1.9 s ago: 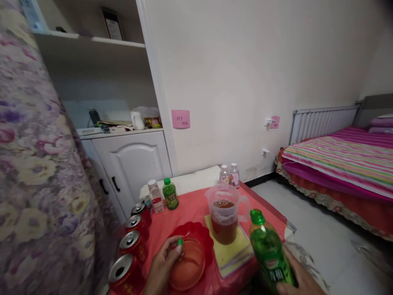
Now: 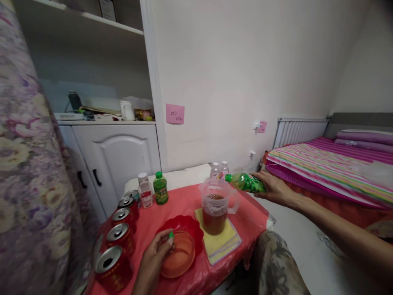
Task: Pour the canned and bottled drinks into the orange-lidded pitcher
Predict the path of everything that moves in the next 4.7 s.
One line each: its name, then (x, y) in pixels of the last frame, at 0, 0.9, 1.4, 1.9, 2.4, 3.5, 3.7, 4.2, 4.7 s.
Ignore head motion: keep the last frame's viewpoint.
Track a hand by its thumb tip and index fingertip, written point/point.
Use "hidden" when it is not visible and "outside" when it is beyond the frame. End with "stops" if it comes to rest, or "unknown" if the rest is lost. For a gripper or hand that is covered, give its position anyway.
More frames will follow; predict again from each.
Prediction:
green tea bottle: (247, 183) (243, 183) (243, 182) (242, 181) (240, 181) (242, 173) stops
right hand: (255, 193)/(249, 176) (251, 191)/(246, 176) (253, 190)/(245, 175) (252, 188)/(244, 174) (249, 187)/(243, 174) (252, 180)/(245, 165) stops

